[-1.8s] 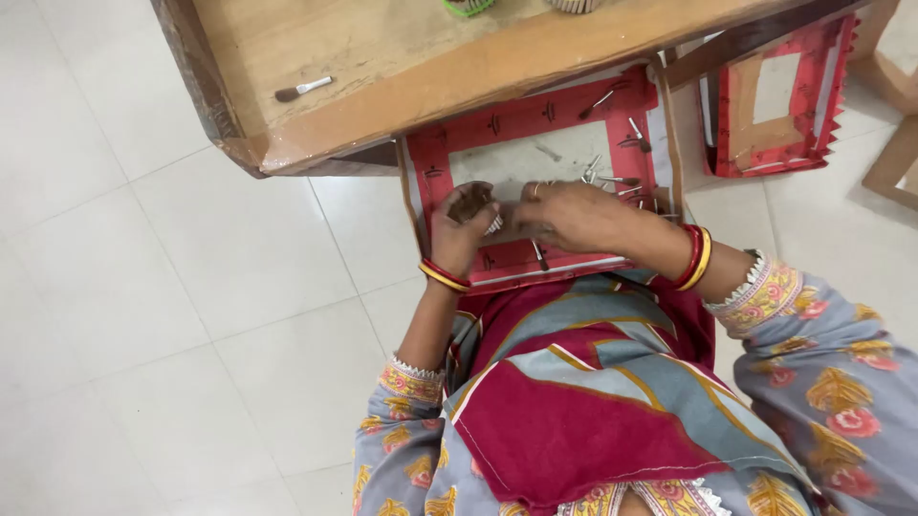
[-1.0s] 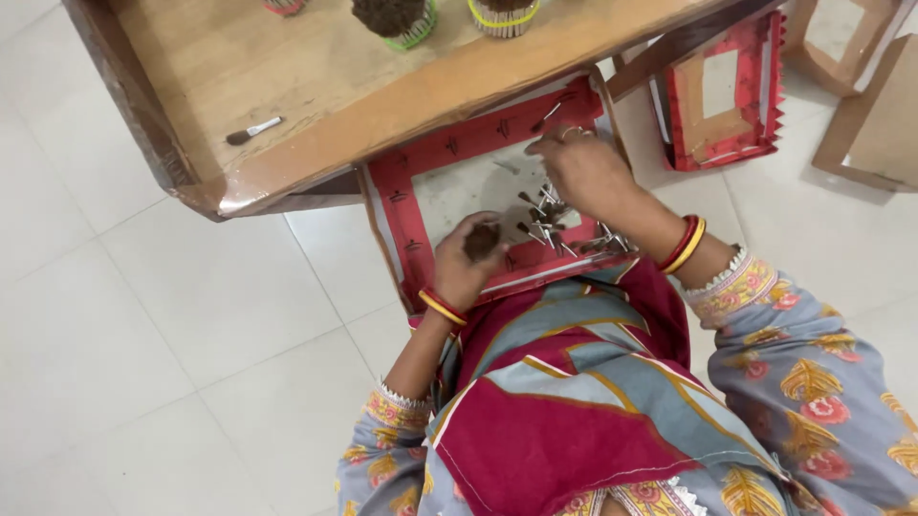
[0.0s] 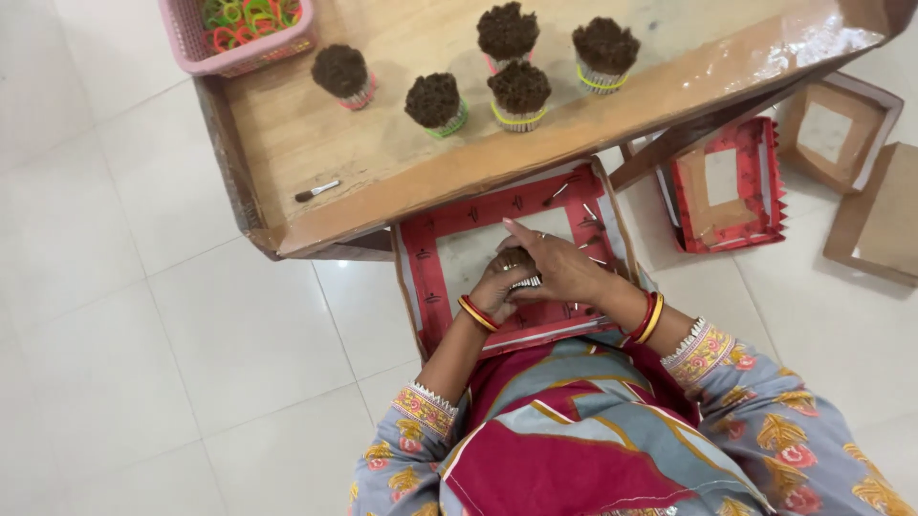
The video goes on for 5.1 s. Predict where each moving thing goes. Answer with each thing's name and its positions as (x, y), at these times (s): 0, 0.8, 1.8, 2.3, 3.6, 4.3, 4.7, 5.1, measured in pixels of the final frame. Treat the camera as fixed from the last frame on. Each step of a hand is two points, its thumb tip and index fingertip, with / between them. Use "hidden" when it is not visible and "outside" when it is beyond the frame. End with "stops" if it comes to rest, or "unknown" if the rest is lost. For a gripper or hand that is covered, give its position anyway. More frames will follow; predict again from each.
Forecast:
bundle of small brown-bristled brush heads: (522, 272) (517, 276) (504, 264) (512, 277) (478, 273) (505, 278) (505, 265) (512, 273)
left hand: (535, 265)/(541, 243) (527, 264)/(536, 241) (519, 260)/(509, 228) (515, 258)/(523, 233) (490, 263)/(482, 253) (516, 268)/(519, 244) (519, 258)/(517, 233) (524, 255)/(529, 230)
right hand: (515, 300)/(505, 218) (510, 300)/(486, 228) (528, 255)/(511, 242) (508, 304)/(474, 233) (505, 230)/(504, 195) (500, 301)/(466, 236) (528, 254)/(508, 241) (505, 298)/(476, 229)

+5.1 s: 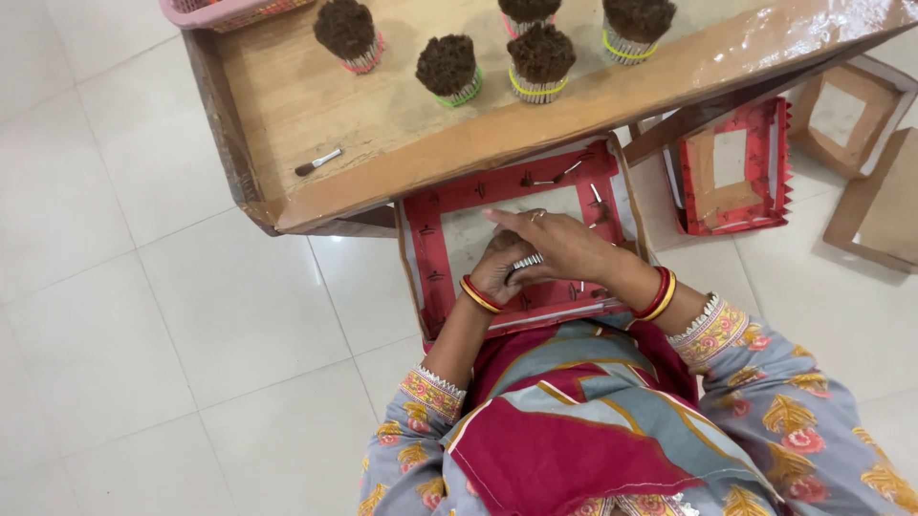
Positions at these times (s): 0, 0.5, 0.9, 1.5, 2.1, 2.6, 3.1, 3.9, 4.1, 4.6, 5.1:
bundle of small brown-bristled brush heads: (522, 259) (502, 245) (516, 234) (510, 235) (550, 248) (535, 263) (528, 252) (532, 254) (538, 256) (547, 271) (508, 248)
left hand: (536, 242)/(542, 217) (510, 232)/(502, 225) (517, 237)/(515, 219) (527, 235)/(517, 216) (565, 250)/(567, 245) (550, 251)/(552, 219) (550, 262)/(539, 212) (557, 259)/(545, 214) (558, 255)/(542, 207) (565, 260)/(571, 231) (522, 244)/(516, 233)
right hand: (515, 285)/(489, 213) (529, 232)/(531, 221) (569, 195)/(577, 181) (536, 230)/(537, 223) (555, 299)/(553, 203) (530, 307)/(528, 207) (545, 274)/(530, 235) (549, 265)/(537, 249) (555, 249)/(547, 224) (542, 289)/(519, 226) (572, 239)/(573, 225)

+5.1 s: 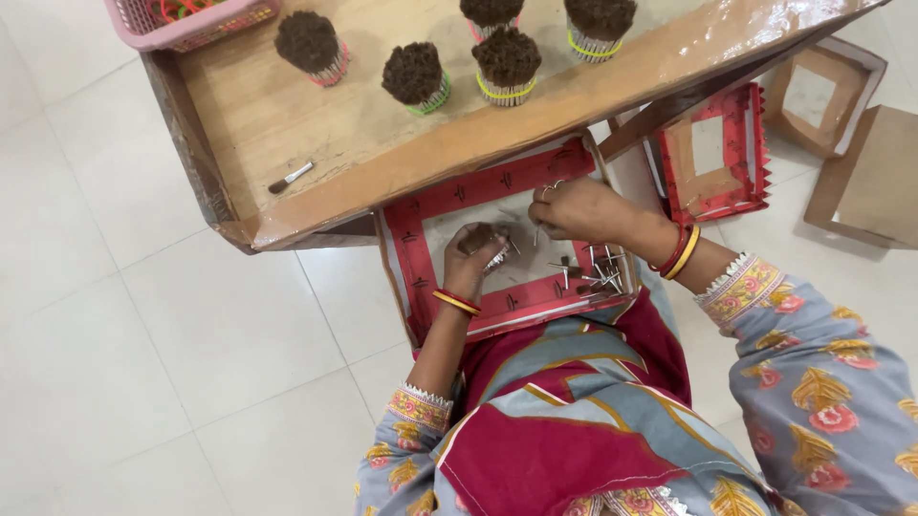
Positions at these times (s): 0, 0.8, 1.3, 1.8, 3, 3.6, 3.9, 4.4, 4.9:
bundle of small brown-bristled brush heads: (486, 245) (507, 255) (591, 278) (565, 263) (511, 274) (492, 247) (505, 258) (493, 249) (525, 245)
left hand: (500, 240)/(493, 229) (515, 246)/(509, 234) (578, 298)/(604, 264) (572, 277)/(575, 256) (524, 257)/(527, 228) (519, 257)/(493, 201) (521, 253)/(520, 229) (515, 254)/(492, 199) (526, 231)/(525, 208)
right hand: (548, 231)/(547, 217) (578, 227)/(583, 214) (577, 212)/(569, 207) (580, 243)/(568, 216) (510, 297)/(473, 243) (518, 256)/(501, 241) (523, 237)/(509, 227) (522, 251)/(502, 239) (504, 292)/(474, 222)

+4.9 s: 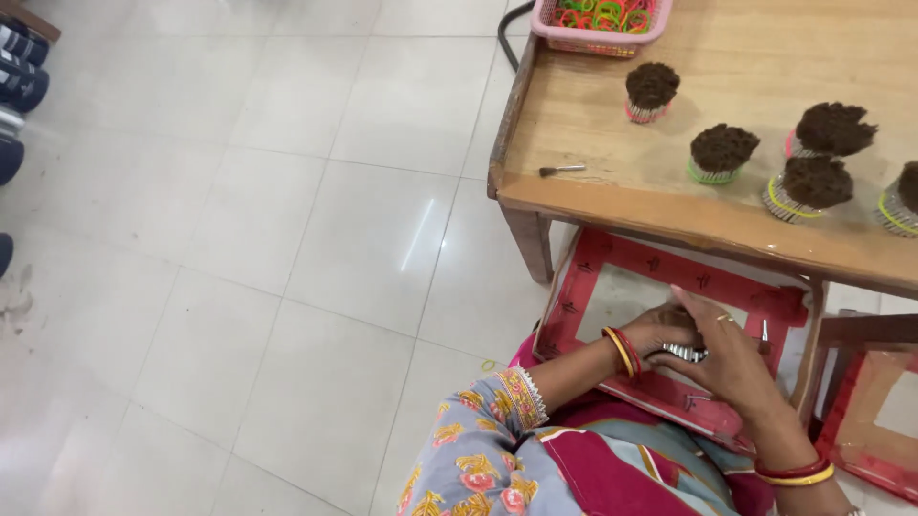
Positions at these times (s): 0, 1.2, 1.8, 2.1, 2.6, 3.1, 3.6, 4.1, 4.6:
bundle of small brown-bristled brush heads: (683, 341) (667, 324) (656, 323) (666, 327) (649, 328) (658, 353) (624, 333) (619, 328) (637, 341)
left hand: (694, 330)/(702, 311) (684, 337)/(690, 305) (676, 340)/(679, 282) (684, 339)/(682, 276) (666, 322)/(674, 297) (678, 341)/(693, 324) (642, 330)/(641, 319) (634, 324)/(630, 310) (648, 330)/(648, 318)
right hand: (656, 361)/(676, 288) (707, 328)/(705, 307) (687, 332)/(690, 307) (692, 336)/(696, 300) (700, 344)/(722, 309) (663, 379)/(703, 287) (707, 331)/(721, 327) (673, 332)/(694, 336) (648, 350)/(672, 284)

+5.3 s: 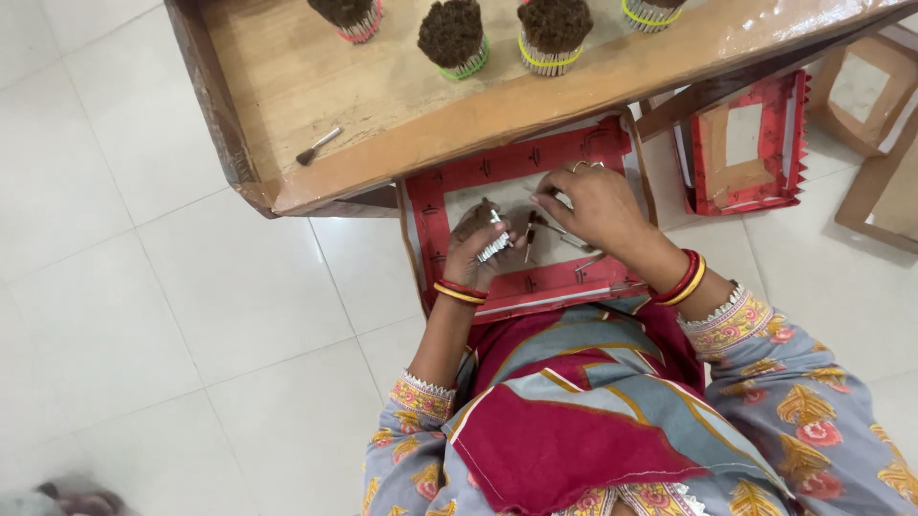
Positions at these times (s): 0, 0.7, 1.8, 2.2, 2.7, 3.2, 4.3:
bundle of small brown-bristled brush heads: (485, 234) (471, 234) (548, 201) (575, 188) (524, 228) (526, 234) (504, 234)
left hand: (499, 226)/(494, 209) (485, 227)/(474, 210) (602, 199)/(605, 184) (584, 202)/(580, 183) (541, 224)/(539, 216) (527, 215)/(540, 199) (522, 232)/(516, 206)
right hand: (527, 219)/(534, 191) (526, 215)/(523, 204) (632, 153)/(617, 143) (597, 195)/(594, 163) (547, 212)/(535, 193) (543, 251)/(526, 182) (589, 240)/(600, 223)

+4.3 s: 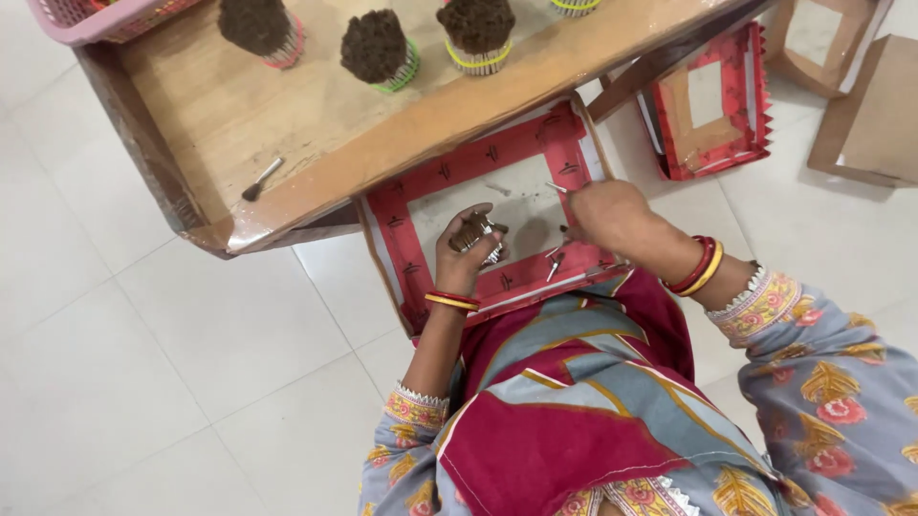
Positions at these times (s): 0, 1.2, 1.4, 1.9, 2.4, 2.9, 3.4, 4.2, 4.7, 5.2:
bundle of small brown-bristled brush heads: (479, 238) (507, 238) (499, 242) (524, 272) (519, 255) (499, 244) (476, 238) (502, 256) stops
left hand: (496, 235)/(489, 209) (509, 222)/(514, 217) (496, 225)/(499, 214) (537, 260)/(541, 216) (534, 257)/(526, 215) (517, 241)/(504, 209) (478, 218)/(477, 204) (511, 237)/(516, 194) (514, 244)/(519, 206) (523, 244)/(521, 204)
right hand: (566, 235)/(575, 218) (544, 210)/(540, 195) (536, 248)/(519, 230) (517, 292)/(495, 230) (529, 281)/(515, 203) (527, 220)/(519, 198) (537, 220)/(522, 200) (494, 298)/(446, 229) (504, 282)/(460, 205) (498, 293)/(461, 205)

